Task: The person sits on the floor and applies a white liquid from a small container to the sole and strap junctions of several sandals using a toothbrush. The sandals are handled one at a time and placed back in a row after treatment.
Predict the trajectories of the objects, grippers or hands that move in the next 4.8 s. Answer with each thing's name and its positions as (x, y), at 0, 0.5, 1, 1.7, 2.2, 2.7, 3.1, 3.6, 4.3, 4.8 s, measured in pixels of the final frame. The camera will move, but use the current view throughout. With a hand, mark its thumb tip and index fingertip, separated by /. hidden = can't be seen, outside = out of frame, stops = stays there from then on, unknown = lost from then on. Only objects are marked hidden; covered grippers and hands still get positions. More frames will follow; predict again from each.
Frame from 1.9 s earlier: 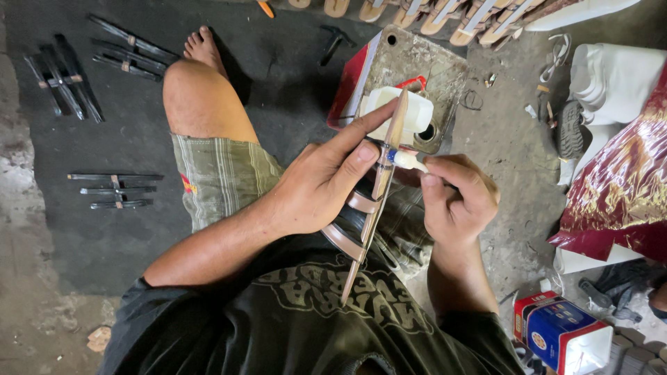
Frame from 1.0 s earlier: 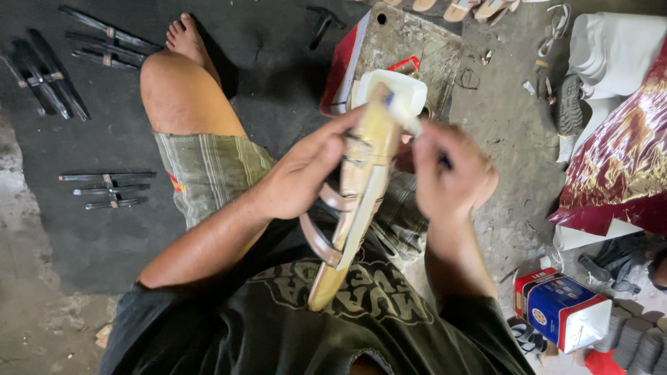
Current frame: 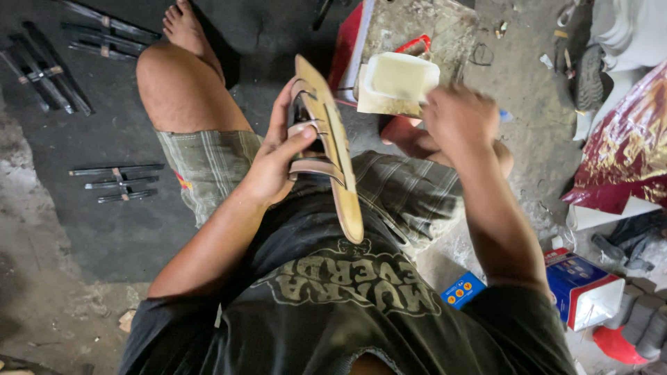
white and blue toothbrush: (453, 108) (406, 153) (412, 167) (414, 184) (419, 201) (417, 213) (424, 211) (422, 220) (442, 135) (441, 83)
tan strappy sandal: (325, 149) (359, 177) (363, 170) (358, 152) (352, 144) (346, 138) (350, 140) (343, 137) (365, 92) (349, 106)
left hand: (312, 134)/(298, 83) (356, 172)/(345, 96) (363, 162)/(343, 87) (360, 177)/(323, 97) (357, 171)/(311, 84) (345, 161)/(286, 73) (345, 165)/(295, 83) (333, 149)/(287, 77) (369, 137)/(369, 75) (348, 140)/(323, 98)
right hand: (429, 102)/(429, 98) (403, 157)/(406, 149) (416, 167)/(419, 161) (417, 179)/(420, 173) (425, 197)/(424, 190) (423, 206)/(426, 198) (429, 206)/(431, 199) (429, 214)/(433, 203) (417, 130)/(429, 125) (418, 79)/(417, 74)

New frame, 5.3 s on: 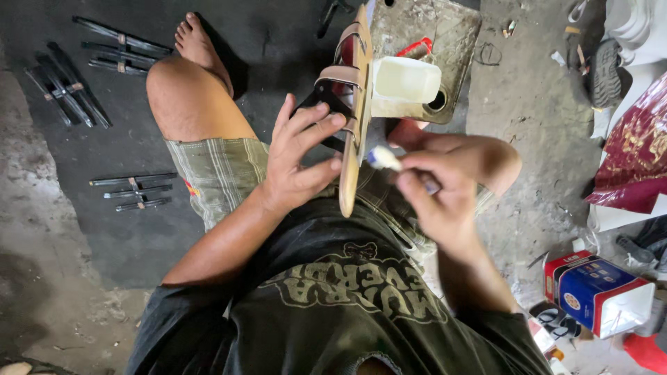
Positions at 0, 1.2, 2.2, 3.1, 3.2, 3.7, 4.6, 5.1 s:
white and blue toothbrush: (404, 170) (420, 119) (452, 126) (448, 137) (443, 148) (438, 187) (443, 191) (433, 199)
tan strappy sandal: (352, 109) (389, 148) (405, 160) (408, 144) (403, 135) (390, 120) (396, 130) (396, 137)
left hand: (348, 162)/(335, 160) (378, 183)/(382, 115) (404, 166)/(407, 73) (404, 132)/(404, 46) (400, 127)/(392, 44) (388, 116)/(372, 42) (390, 117)/(378, 51) (386, 112)/(380, 59)
right hand: (402, 172)/(402, 156) (426, 136)/(425, 120) (458, 128)/(461, 120) (452, 134)/(454, 128) (445, 145)/(448, 138) (439, 179)/(439, 170) (447, 188)/(451, 179) (440, 191)/(442, 181)

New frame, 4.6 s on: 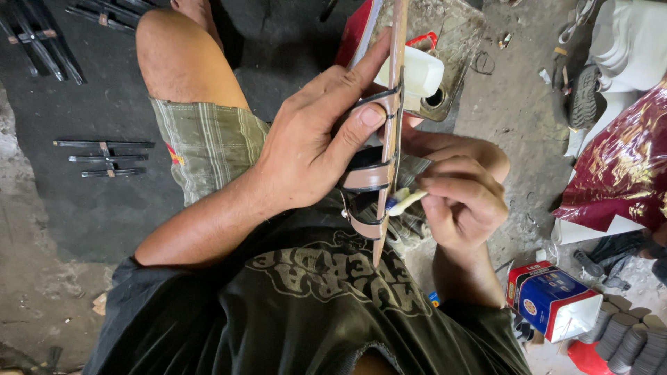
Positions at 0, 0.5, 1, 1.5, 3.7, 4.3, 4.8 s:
white and blue toothbrush: (419, 195) (409, 202) (488, 138) (551, 64) (547, 18) (498, 58) (513, 127)
tan strappy sandal: (384, 130) (383, 137) (362, 97) (417, 103) hidden hidden hidden
tan strappy sandal: hidden hidden hidden hidden outside outside (412, 62)
left hand: (378, 116)/(373, 47) (374, 110)/(374, 55) (315, 104)/(303, 45) (367, 168)/(366, 124) unknown
right hand: (423, 192)/(428, 183) (417, 194)/(419, 185) (458, 174)/(445, 154) (472, 109)/(489, 70) (513, 8)/(517, 16) (463, 56)/(463, 37) (457, 154)/(488, 133)

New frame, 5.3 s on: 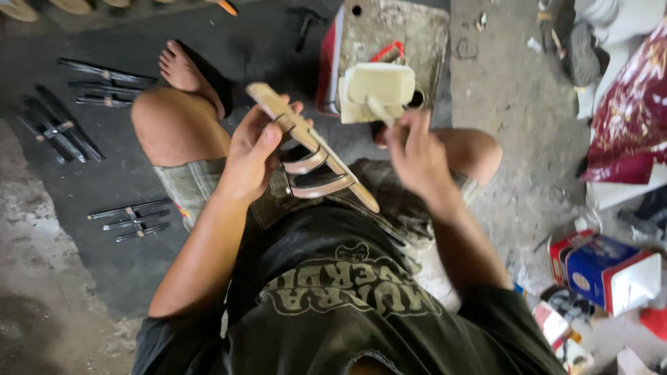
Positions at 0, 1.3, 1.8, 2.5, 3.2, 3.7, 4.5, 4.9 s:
white and blue toothbrush: (393, 122) (384, 155) (389, 156) (394, 184) (408, 189) (414, 173) (428, 161) (419, 178)
tan strappy sandal: (311, 149) (341, 127) (350, 136) (361, 156) (373, 171) (383, 182) (384, 184) (387, 193)
left hand: (280, 133)/(284, 98) (354, 193)/(342, 162) (359, 202)/(349, 177) (365, 212)/(350, 163) (376, 220)/(358, 147) (380, 224)/(368, 140) (370, 184)/(369, 120) (363, 166)/(364, 107)
right hand: (389, 133)/(402, 119) (388, 161)/(386, 150) (395, 163)/(394, 152) (398, 184)/(399, 177) (409, 191)/(411, 179) (413, 175)/(418, 166) (427, 163)/(433, 155) (418, 173)/(424, 168)

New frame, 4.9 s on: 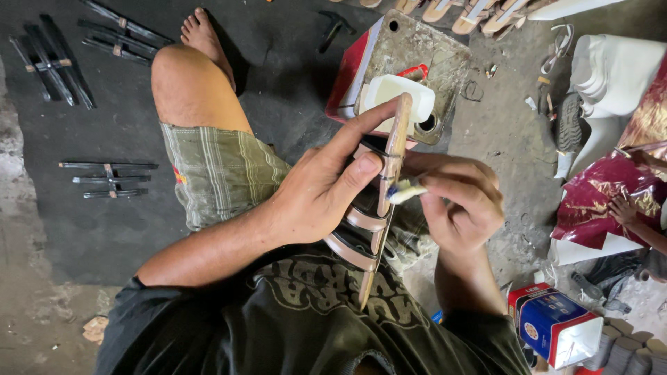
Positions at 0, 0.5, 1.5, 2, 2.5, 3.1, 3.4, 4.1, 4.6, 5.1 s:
white and blue toothbrush: (422, 190) (432, 187) (424, 214) (392, 234) (429, 117) (408, 183) (397, 189) (401, 199) (403, 215) (403, 232)
tan strappy sandal: (377, 203) (378, 206) (377, 210) (349, 213) (340, 189) (352, 184) (358, 192) (355, 183) (349, 167) (343, 167)
left hand: (375, 162)/(386, 103) (380, 165)/(394, 108) (367, 157)/(386, 112) (322, 165)/(359, 135) (322, 166)/(321, 129) (353, 186)/(339, 105) (361, 197)/(347, 112) (356, 194)/(332, 113) (354, 204)/(312, 116) (349, 214)/(306, 117)
right hand: (423, 185)/(430, 180) (439, 180)/(444, 173) (426, 203)/(430, 199) (403, 229)/(402, 223) (408, 106)/(407, 102) (409, 178)/(412, 172) (398, 188)/(404, 182) (405, 197)/(409, 192) (408, 211)/(412, 204) (409, 226)/(412, 216)

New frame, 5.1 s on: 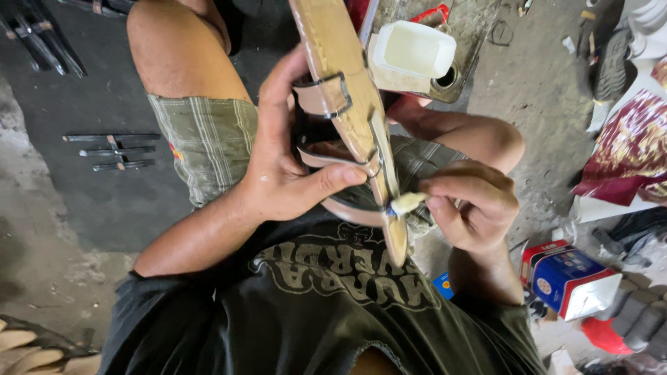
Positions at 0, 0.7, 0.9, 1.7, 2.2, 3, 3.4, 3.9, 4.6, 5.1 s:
white and blue toothbrush: (423, 197) (445, 156) (468, 132) (464, 107) (454, 153) (465, 152) (459, 160) (480, 164) (468, 53) (486, 102)
tan strappy sandal: (352, 123) (363, 65) (433, 2) (409, 42) (401, 53) (411, 68) (409, 66) (413, 39) (384, 67) (390, 54)
left hand: (361, 179)/(304, 60) (348, 70)/outside (334, 26)/outside (384, 112)/(389, 60) (398, 109)/(392, 54) (404, 126)/(396, 70) (406, 122)/(398, 66) (408, 108)/(408, 67) (391, 104)/(372, 42) (384, 110)/(366, 99)
right hand: (430, 190)/(434, 178) (419, 167)/(404, 143) (432, 135)/(423, 108) (467, 111)/(475, 99) (458, 143)/(464, 137) (462, 144)/(473, 139) (459, 156)/(468, 148) (456, 123)/(482, 122) (466, 48)/(466, 37) (474, 107)/(476, 99)

